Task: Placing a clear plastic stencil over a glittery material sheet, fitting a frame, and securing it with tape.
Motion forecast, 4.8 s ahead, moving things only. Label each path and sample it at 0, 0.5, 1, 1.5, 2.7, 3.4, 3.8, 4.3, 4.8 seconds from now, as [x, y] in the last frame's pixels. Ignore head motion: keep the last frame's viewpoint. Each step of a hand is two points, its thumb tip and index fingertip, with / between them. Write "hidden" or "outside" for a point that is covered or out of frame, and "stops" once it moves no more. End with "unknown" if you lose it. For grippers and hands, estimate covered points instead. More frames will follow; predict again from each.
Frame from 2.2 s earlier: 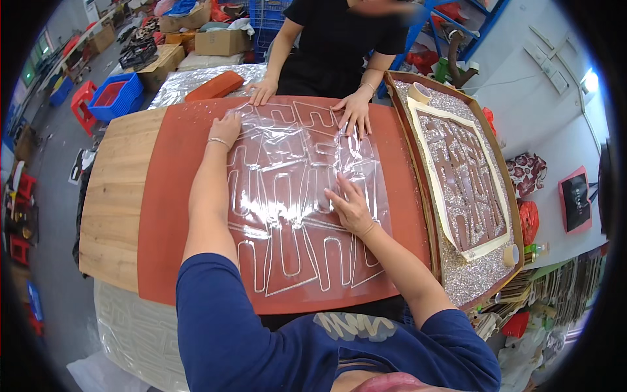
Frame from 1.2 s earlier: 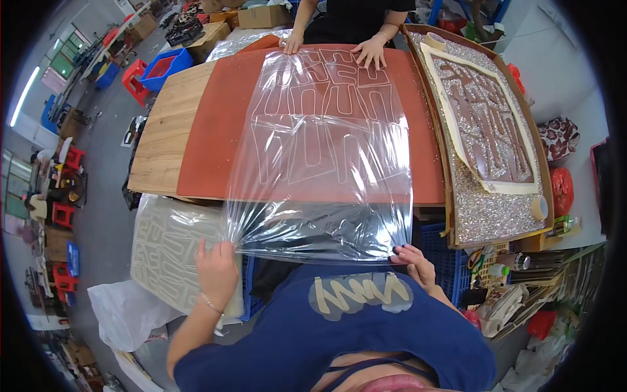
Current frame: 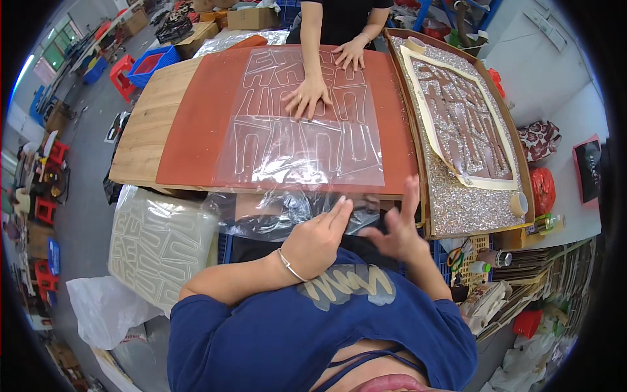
clear plastic film: [299, 174] [293, 169] [270, 175] [241, 180] [116, 258] [215, 70] [171, 90] [165, 112] [169, 107]
left hand: [332, 231]/[344, 196] [293, 209]/[296, 186] [191, 254]/[185, 235] [158, 243]/[150, 227] [71, 341]/[70, 334] [157, 188]/[171, 168] [124, 144]/[122, 137] [137, 175]/[130, 176] [138, 197]/[135, 210]
right hand: [364, 225]/[375, 197] [369, 144]/[366, 129] [346, 196]/[345, 177] [365, 185]/[363, 169] [125, 328]/[123, 320] outside outside [159, 45]/[159, 34] [142, 176]/[98, 139]

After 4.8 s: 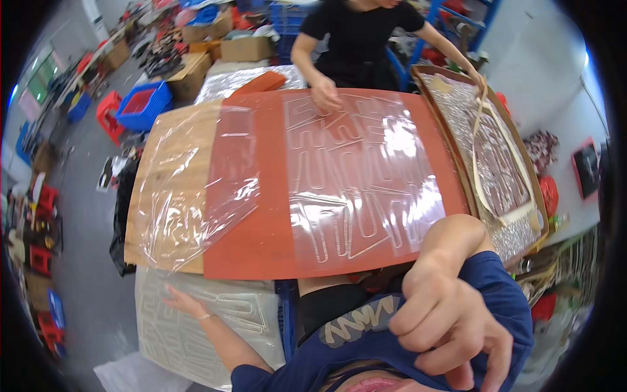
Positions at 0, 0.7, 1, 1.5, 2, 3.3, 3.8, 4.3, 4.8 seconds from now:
brown stencil with cream tape frame: [500, 162] [500, 162] [500, 162] [547, 148] [482, 136] [368, 157] [361, 170] [358, 175] [358, 186]
left hand: [169, 286]/[166, 297] [364, 244]/[351, 227] [410, 231]/[409, 215] [406, 241]/[404, 233] [461, 175]/[460, 183] [238, 186]/[290, 163] [263, 223]/[264, 207] [269, 232]/[270, 232] [280, 245]/[275, 247]
right hand: [467, 385]/outside [499, 268]/[526, 259] [521, 223]/[539, 219] [568, 166]/[568, 162] [488, 213]/[500, 181] [458, 230]/[454, 208] [458, 229]/[453, 210] [452, 225]/[445, 217] [444, 236]/[443, 222]

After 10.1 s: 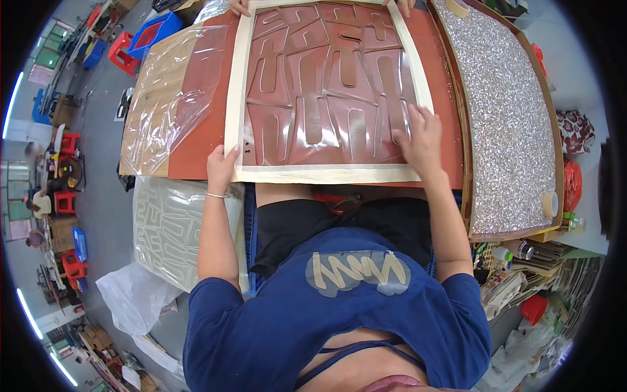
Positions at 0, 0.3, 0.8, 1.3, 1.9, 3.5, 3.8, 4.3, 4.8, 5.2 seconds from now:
brown stencil with cream tape frame: [330, 86] [328, 86] [325, 86] [325, 85] [323, 87] [318, 89] [319, 89] [318, 88] [315, 91] [315, 93]
left hand: [238, 147]/[237, 148] [237, 145]/[237, 150] [237, 144]/[238, 150] [238, 144]/[238, 147] [242, 148]/[239, 150] [243, 150]/[239, 151] [244, 150]/[239, 152] [243, 149]/[239, 152] [233, 142]/[249, 145] [224, 144]/[254, 150]
right hand: [397, 133]/[414, 105] [357, 139]/[368, 110] [368, 122]/[371, 104] [363, 124]/[364, 108] [362, 120]/[364, 119] [322, 145]/[315, 132] [323, 147]/[315, 135] [279, 174]/[279, 135] [283, 179]/[278, 170] [283, 163]/[281, 159]

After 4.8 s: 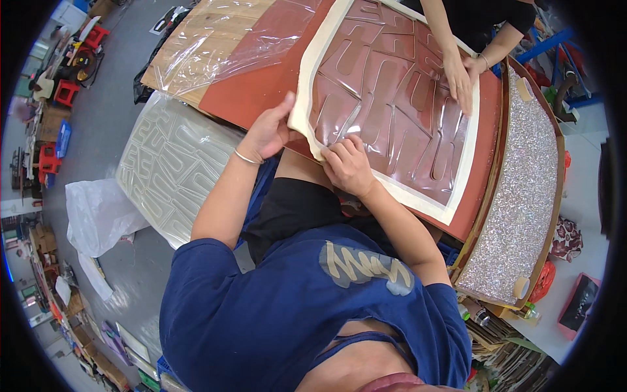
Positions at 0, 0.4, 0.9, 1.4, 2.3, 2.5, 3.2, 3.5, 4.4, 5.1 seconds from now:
left hand: [297, 104]/[308, 114] [284, 101]/[307, 121] [286, 123]/[290, 120] [283, 124]/[281, 127] [278, 132]/[269, 140] [314, 99]/[305, 88] [349, 70]/[347, 57] [347, 68]/[347, 55] [345, 66]/[346, 55] [334, 57]/[335, 50]
right hand: [324, 162]/[326, 152] [338, 148]/[340, 144] [335, 166]/[335, 150] [328, 171]/[333, 152] [294, 129]/[305, 96] [292, 129]/[298, 94] [384, 88]/[397, 71] [374, 79]/[392, 63] [454, 96]/[475, 91] [352, 150]/[371, 121]

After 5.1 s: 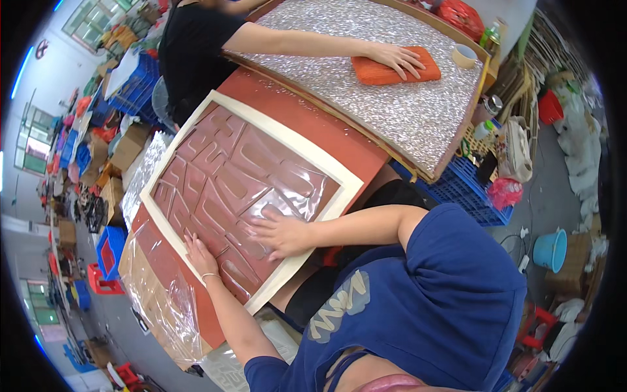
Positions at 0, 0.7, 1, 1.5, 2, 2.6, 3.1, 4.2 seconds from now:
roll of masking tape: [464, 56] [464, 56] [464, 56] [464, 56] [464, 56] [464, 56] [440, 47] [472, 67]
left hand: [198, 241]/[194, 234] [185, 251]/[194, 248] [184, 252]/[192, 250] [182, 254]/[192, 253] [180, 255]/[191, 254] [189, 269]/[191, 268] [231, 309]/[225, 310] [239, 291]/[236, 289]
right hand: [268, 264]/[248, 241] [425, 94]/[448, 90] [382, 118]/[382, 100] [427, 77]/[437, 74] [330, 86]/[325, 76] [426, 63]/[439, 63] [430, 56]/[430, 54] [387, 102]/[381, 79]

